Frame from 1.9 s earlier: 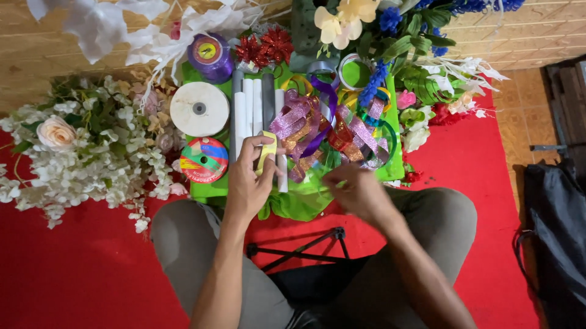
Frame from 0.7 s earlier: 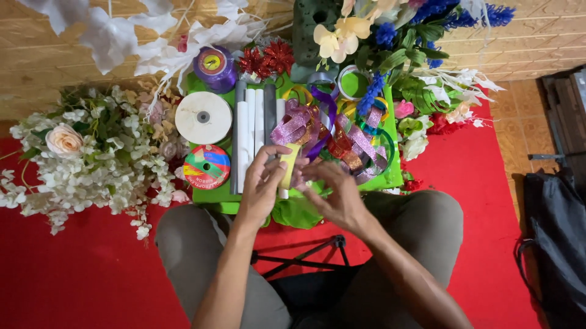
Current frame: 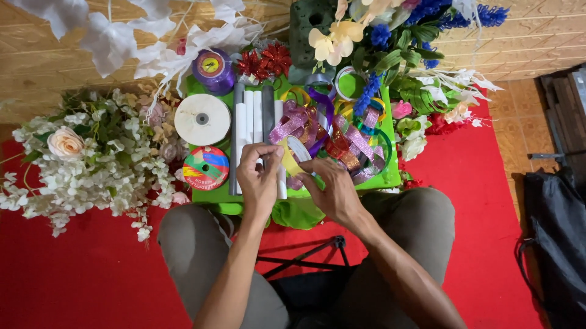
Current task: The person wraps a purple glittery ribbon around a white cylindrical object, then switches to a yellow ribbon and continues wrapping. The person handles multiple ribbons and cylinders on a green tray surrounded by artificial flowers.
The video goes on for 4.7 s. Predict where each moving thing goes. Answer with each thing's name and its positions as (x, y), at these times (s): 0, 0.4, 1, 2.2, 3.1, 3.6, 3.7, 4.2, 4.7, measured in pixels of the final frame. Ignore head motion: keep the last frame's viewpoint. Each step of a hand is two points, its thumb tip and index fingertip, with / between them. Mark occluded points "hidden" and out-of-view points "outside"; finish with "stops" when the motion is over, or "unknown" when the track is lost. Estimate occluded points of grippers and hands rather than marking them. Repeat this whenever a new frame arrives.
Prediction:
yellow tape roll: (294, 156) (296, 159) (272, 171) (281, 180) (266, 179) (268, 176) (268, 174) (287, 173) (287, 178)
left hand: (281, 148)/(281, 149) (279, 149)/(278, 149) (279, 159)/(279, 147) (292, 181)/(292, 176) (291, 181)/(296, 171) (294, 179)/(301, 165) (293, 181)/(301, 166) (297, 172)/(300, 170) (301, 179)/(300, 170)
right hand: (298, 176)/(297, 169) (299, 175)/(294, 165) (279, 189)/(278, 180) (293, 178)/(298, 172) (304, 174)/(301, 172) (305, 175)/(304, 173) (304, 176)/(302, 174) (308, 168)/(304, 170) (302, 168)/(302, 165)

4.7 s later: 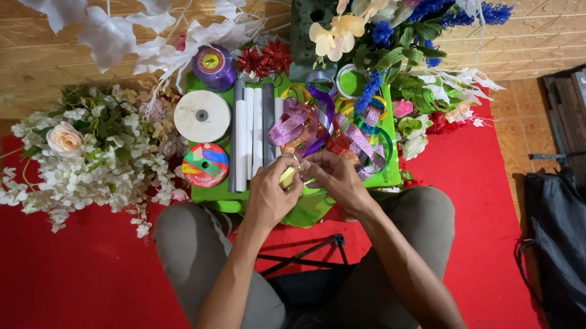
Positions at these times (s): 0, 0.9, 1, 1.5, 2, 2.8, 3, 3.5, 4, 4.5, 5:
yellow tape roll: (287, 175) (266, 162) (247, 147) (199, 153) (204, 160) (204, 165) stops
white cylindrical tube: (241, 145) (241, 145) (241, 145) (241, 145) (241, 145) (241, 145) (241, 145) (241, 145) (239, 131) (266, 143) (301, 165)
pink-purple glitter ribbon: (362, 143) (362, 143) (362, 143) (362, 143) (362, 143) (366, 144) (360, 140) (332, 135) (329, 141) (318, 157) (328, 156)
small piece of yellow tape: hidden hidden hidden hidden hidden hidden hidden (359, 114) (363, 113) (353, 124) (359, 128)
left hand: (301, 177)/(300, 168) (276, 166)/(278, 163) (261, 162)/(262, 154) (210, 171)/(206, 156) (218, 181)/(213, 166) (289, 128)/(287, 135) (301, 137)/(305, 143) (247, 140)/(232, 138) (244, 128)/(232, 120) (268, 131)/(279, 128) (300, 164)/(316, 156)
right hand: (302, 166)/(302, 163) (329, 145)/(324, 150) (328, 148)/(323, 153) (322, 154)/(321, 155) (329, 151)/(328, 153) (316, 152)/(329, 128) (309, 146)/(312, 136) (336, 137)/(364, 114) (339, 139)/(371, 110) (328, 152)/(362, 131) (323, 154)/(363, 132)

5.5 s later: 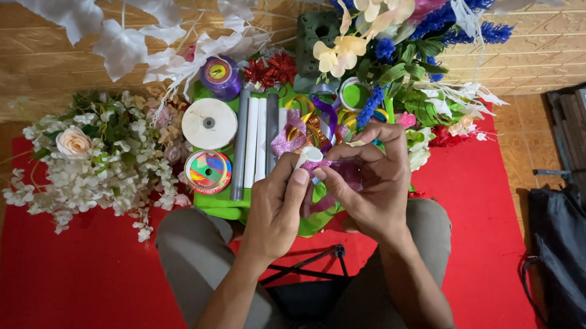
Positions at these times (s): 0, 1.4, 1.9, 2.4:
white cylindrical tube: (299, 181) (251, 192) (252, 202) (256, 201)
pink-purple glitter ribbon: (325, 174) (313, 178) (334, 182) (335, 181)
small piece of yellow tape: (356, 143) (345, 144) (333, 161) (321, 177)
left hand: (303, 173)/(314, 184) (302, 173)/(290, 180) (312, 186)/(299, 182) (319, 184)/(301, 181)
right hand: (319, 172)/(358, 148) (319, 175)/(348, 148) (331, 179)/(324, 172) (329, 174)/(327, 167)

